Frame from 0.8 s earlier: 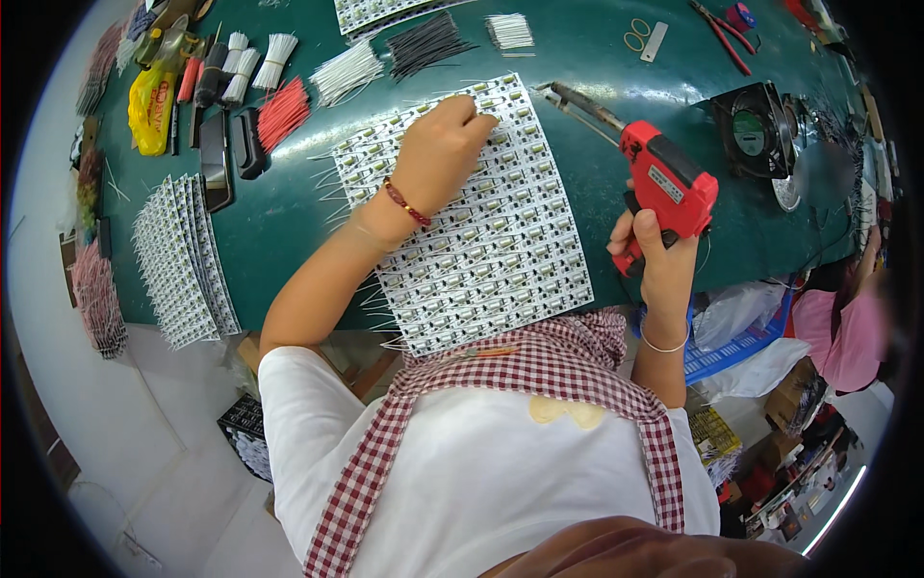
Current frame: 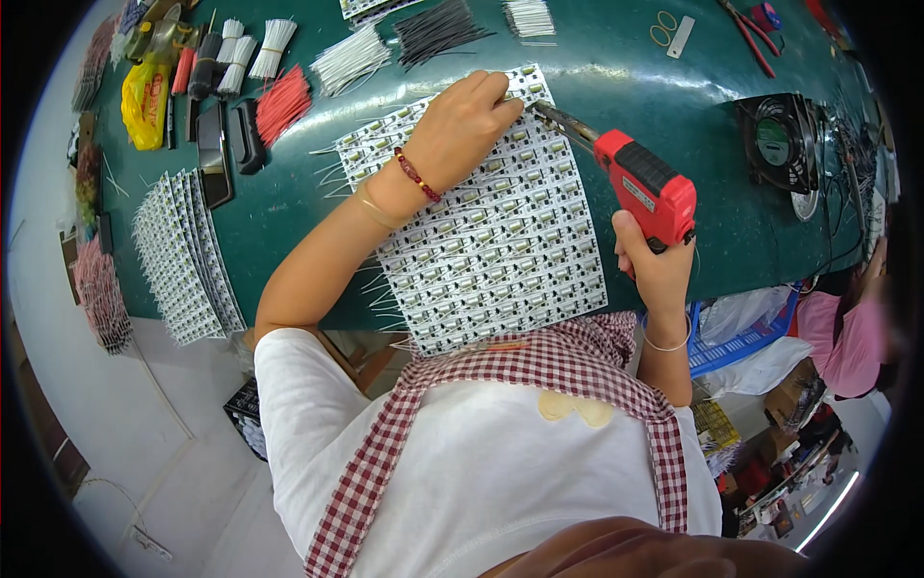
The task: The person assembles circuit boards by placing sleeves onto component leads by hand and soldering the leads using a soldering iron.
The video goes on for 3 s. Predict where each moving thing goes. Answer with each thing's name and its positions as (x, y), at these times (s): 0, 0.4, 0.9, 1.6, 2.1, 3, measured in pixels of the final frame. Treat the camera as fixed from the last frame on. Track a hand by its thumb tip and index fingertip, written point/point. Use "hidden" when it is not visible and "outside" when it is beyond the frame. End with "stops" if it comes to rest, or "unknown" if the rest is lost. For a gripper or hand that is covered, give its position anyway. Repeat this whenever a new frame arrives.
red soldering gun: (644, 186) (651, 181) (646, 185) (650, 185) (666, 186) (647, 194)
left hand: (495, 117)/(515, 110) (494, 116)/(514, 109) (499, 115)/(514, 107) (500, 113)/(514, 108) (497, 111)/(510, 107) (504, 133)/(522, 122)

